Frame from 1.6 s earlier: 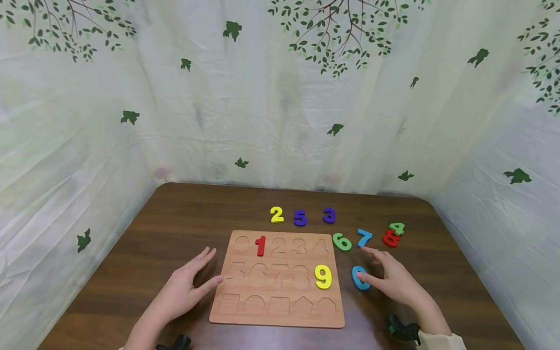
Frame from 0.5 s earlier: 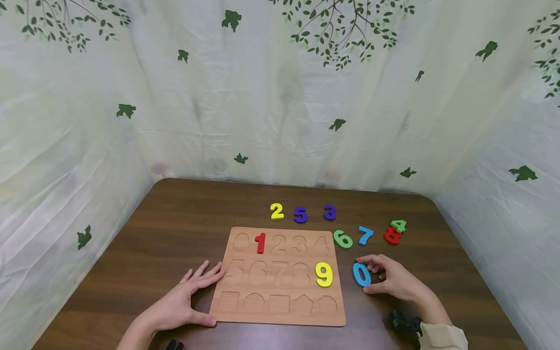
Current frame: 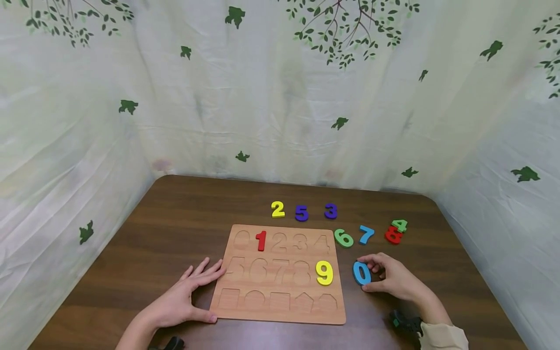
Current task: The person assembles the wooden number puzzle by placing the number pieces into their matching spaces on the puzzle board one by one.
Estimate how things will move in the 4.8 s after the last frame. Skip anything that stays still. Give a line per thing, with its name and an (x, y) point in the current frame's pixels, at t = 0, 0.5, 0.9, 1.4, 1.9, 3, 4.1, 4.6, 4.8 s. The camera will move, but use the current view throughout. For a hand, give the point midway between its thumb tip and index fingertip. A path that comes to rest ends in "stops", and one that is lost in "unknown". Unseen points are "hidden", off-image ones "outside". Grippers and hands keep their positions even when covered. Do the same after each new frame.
light blue number 0 piece: (361, 273) (356, 263) (340, 248) (311, 232) (280, 227) (247, 234) (242, 238) stops
right hand: (350, 275) (346, 263) (329, 248) (301, 234) (272, 229) (238, 237) (233, 239) stops

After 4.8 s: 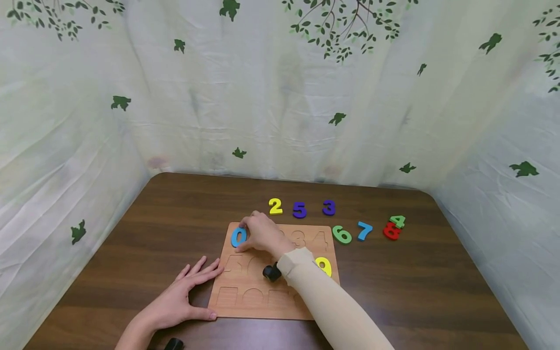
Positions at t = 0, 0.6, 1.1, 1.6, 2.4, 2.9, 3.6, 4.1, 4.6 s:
right hand: (230, 238) (231, 237) (247, 226) (259, 215) (266, 206) stops

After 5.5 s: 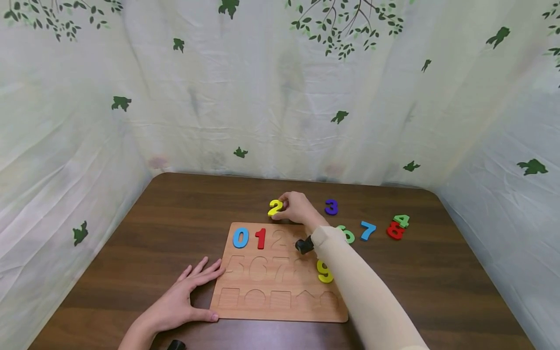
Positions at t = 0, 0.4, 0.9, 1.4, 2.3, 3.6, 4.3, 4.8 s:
yellow number 2 piece: (275, 207) (277, 210) (280, 223) (279, 236) stops
right hand: (268, 208) (269, 211) (272, 225) (272, 238) (272, 241) (271, 241) (276, 233) (298, 210)

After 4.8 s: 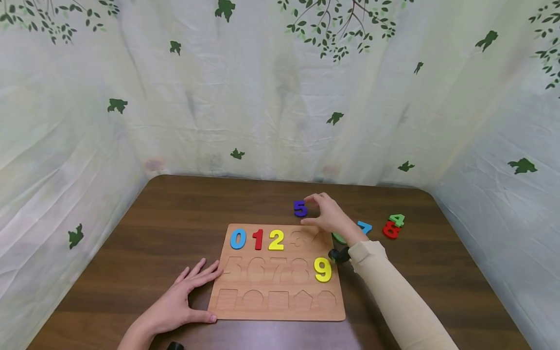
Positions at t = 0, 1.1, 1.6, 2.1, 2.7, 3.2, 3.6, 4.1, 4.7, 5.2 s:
purple number 3 piece: hidden (328, 206) (328, 206) (329, 206) (328, 207) (328, 207) (328, 207) (328, 207) (321, 210) (314, 217)
right hand: (295, 211) (317, 205) (320, 206) (319, 207) (319, 207) (319, 207) (319, 207) (318, 207) (311, 211) (304, 217)

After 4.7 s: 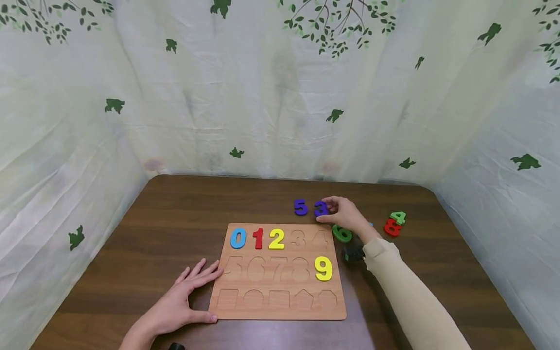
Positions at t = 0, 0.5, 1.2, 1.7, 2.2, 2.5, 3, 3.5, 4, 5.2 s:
purple number 3 piece: (321, 209) (314, 216) (304, 227) (301, 234) (300, 236) stops
right hand: (311, 209) (303, 216) (295, 228) (292, 237) (291, 239) stops

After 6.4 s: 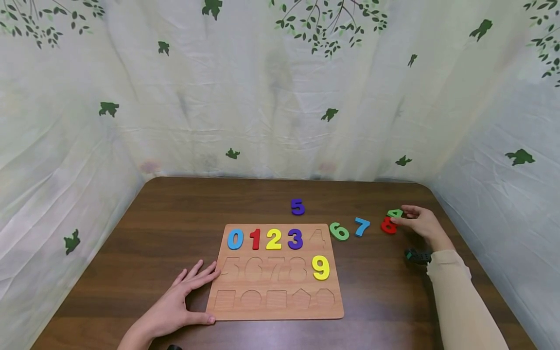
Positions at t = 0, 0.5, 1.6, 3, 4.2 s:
green number 4 piece: (395, 214) (396, 213) (392, 212) (341, 219) (318, 235)
right hand: (389, 212) (389, 213) (385, 211) (334, 220) (309, 236)

